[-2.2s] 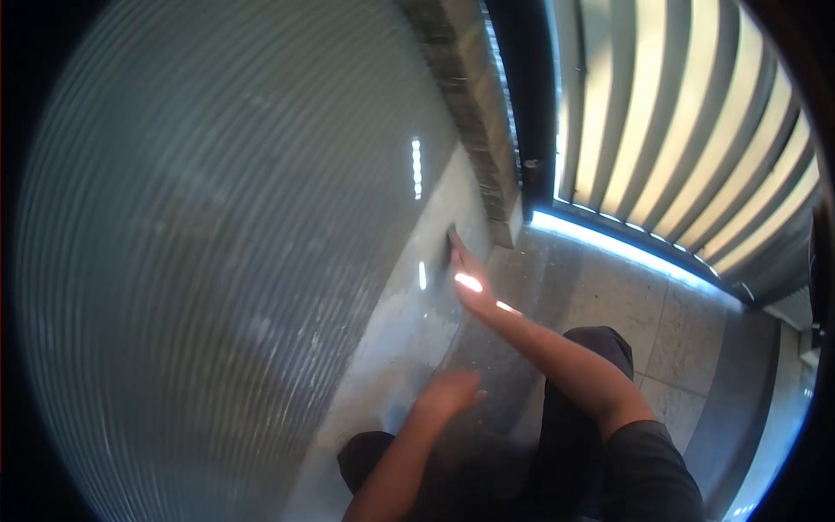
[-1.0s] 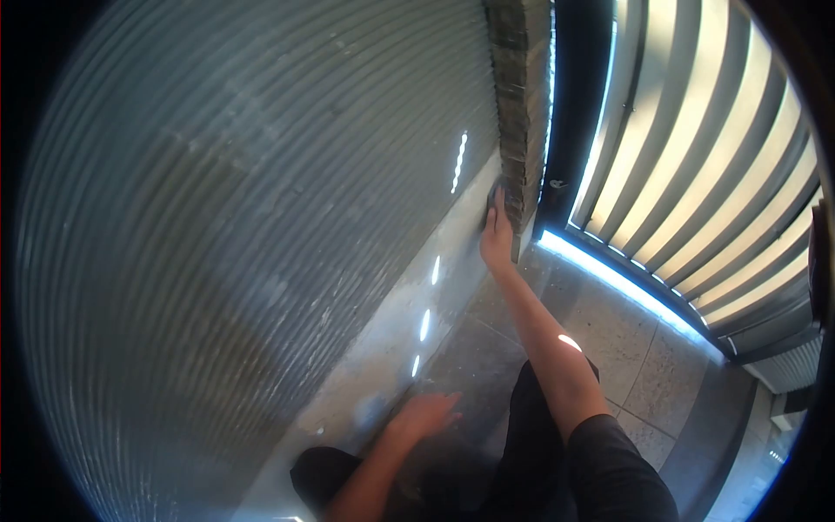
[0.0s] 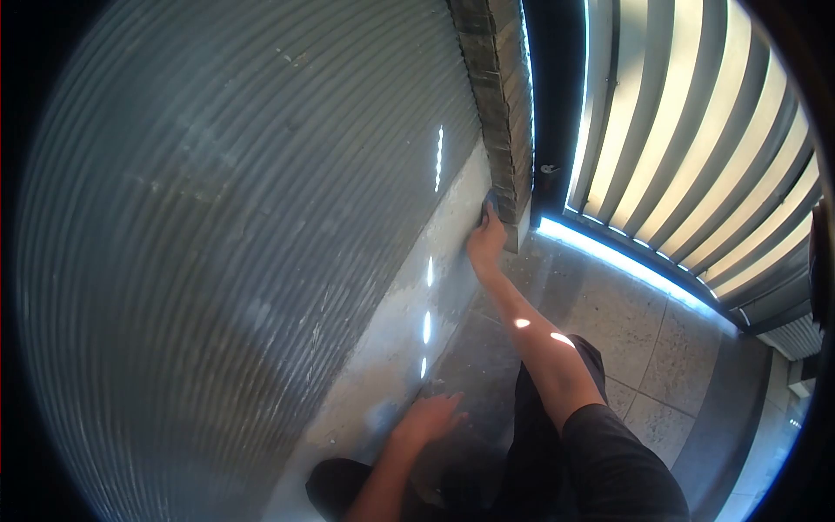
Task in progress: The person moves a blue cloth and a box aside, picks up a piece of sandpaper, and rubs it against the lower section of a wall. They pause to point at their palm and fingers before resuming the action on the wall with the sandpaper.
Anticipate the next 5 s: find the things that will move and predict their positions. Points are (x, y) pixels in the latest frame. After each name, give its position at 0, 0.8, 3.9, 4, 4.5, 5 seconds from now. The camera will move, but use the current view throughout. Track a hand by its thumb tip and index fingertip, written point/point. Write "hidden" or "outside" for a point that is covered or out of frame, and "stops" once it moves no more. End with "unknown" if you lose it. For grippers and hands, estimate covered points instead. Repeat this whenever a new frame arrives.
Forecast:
folded blue-backed sandpaper: (491, 205) (483, 162) hidden hidden hidden hidden
right hand: (485, 229)/(490, 199) (480, 185)/(481, 159) unknown

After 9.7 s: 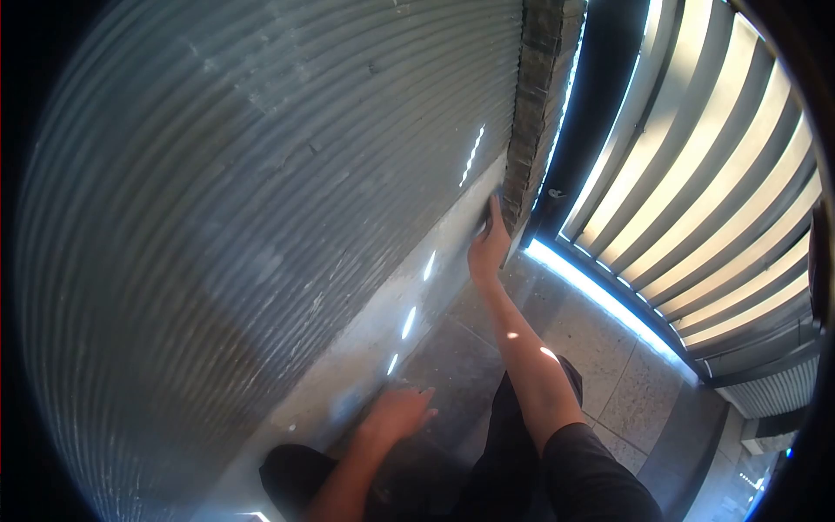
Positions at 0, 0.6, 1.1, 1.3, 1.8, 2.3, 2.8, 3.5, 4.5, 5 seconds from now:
folded blue-backed sandpaper: (493, 207) (501, 164) (507, 133) (499, 195) (496, 204) (498, 203) (501, 194) (506, 192) (488, 251) (487, 250)
left hand: (434, 413)/(427, 394) (433, 412)/(427, 392) (437, 415)/(431, 396) (436, 431)/(431, 409) (478, 433)/(480, 412) (470, 427)/(466, 412) (469, 427)/(465, 415) (469, 427)/(459, 418) (464, 434)/(459, 425) (473, 439)/(467, 434)
right hand: (492, 222)/(492, 193) (490, 197)/(496, 173) (495, 161)/(507, 140) (497, 204)/(504, 186) (484, 216)/(492, 191) (482, 207)/(494, 187) (491, 189)/(495, 174) (492, 195)/(497, 177) (475, 250)/(483, 235) (475, 254)/(481, 244)

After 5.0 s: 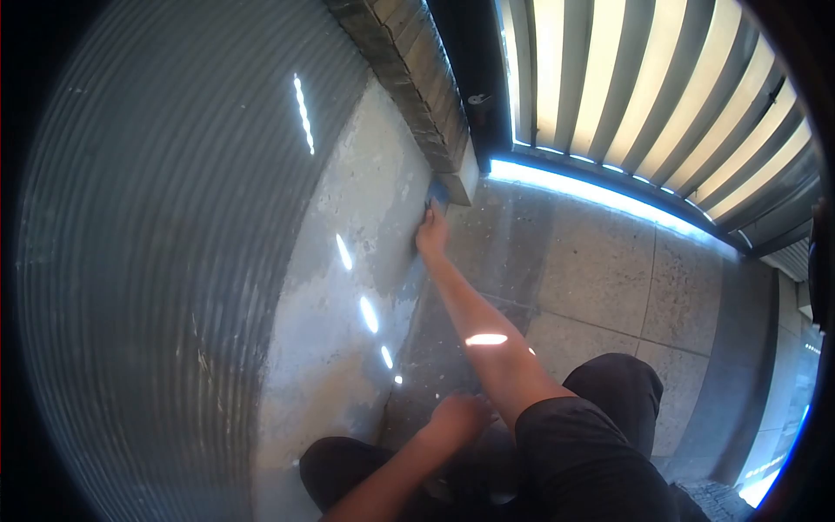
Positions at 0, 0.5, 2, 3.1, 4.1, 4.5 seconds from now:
folded blue-backed sandpaper: (437, 196) (441, 199) (435, 207) (388, 323) (425, 321) (398, 301)
left hand: (489, 417)/(485, 411) (489, 417)/(484, 412) (489, 414)/(480, 405) (384, 316)/(380, 301) (432, 339)/(406, 273) (407, 318)/(366, 259)
right hand: (424, 206)/(428, 192) (432, 212)/(434, 201) (443, 215)/(443, 205) (431, 156)/(371, 172) (383, 153)/(362, 156) (368, 191)/(361, 195)

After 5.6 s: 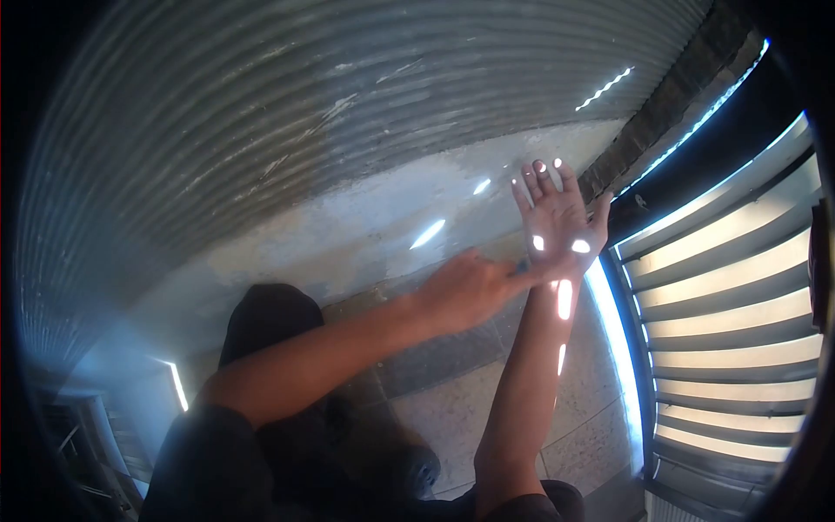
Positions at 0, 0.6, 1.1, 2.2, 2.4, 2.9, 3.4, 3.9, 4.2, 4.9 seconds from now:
folded blue-backed sandpaper: (519, 268) (510, 251) (520, 253) (509, 274) (510, 288) (502, 264) (489, 282) (489, 293) (494, 305) (494, 324)
left hand: (488, 283)/(538, 247) (492, 270)/(544, 239) (504, 276)/(558, 257) (507, 277)/(565, 237) (512, 288)/(574, 257) (511, 275)/(561, 223) (508, 281)/(559, 237) (501, 307)/(562, 265) (497, 314)/(565, 258) (498, 345)/(572, 289)
right hand: (607, 193)/(558, 159) (623, 210)/(559, 155) (650, 220)/(575, 144) (688, 237)/(598, 130) (696, 241)/(617, 132) unknown

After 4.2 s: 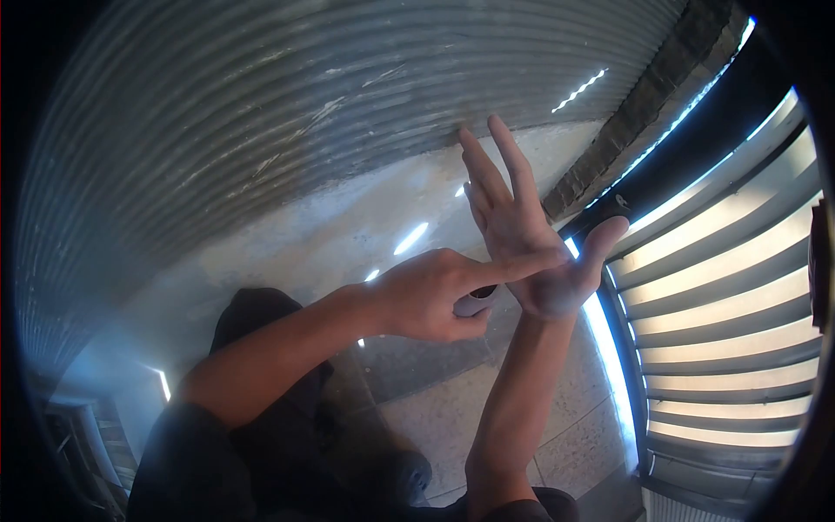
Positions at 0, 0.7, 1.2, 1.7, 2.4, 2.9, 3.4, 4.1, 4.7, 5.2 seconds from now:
folded blue-backed sandpaper: (476, 300) (476, 318) (488, 328) (501, 340) (498, 356) (482, 294) (452, 293) (459, 295) (471, 297) (463, 259)
left hand: (479, 310)/(543, 252) (482, 340)/(551, 280) (486, 339)/(560, 282) (488, 360)/(562, 327) (488, 364)/(559, 300) (468, 320)/(542, 284) (454, 287)/(509, 254) (457, 299)/(517, 269) (454, 300)/(515, 274) (457, 283)/(518, 257)

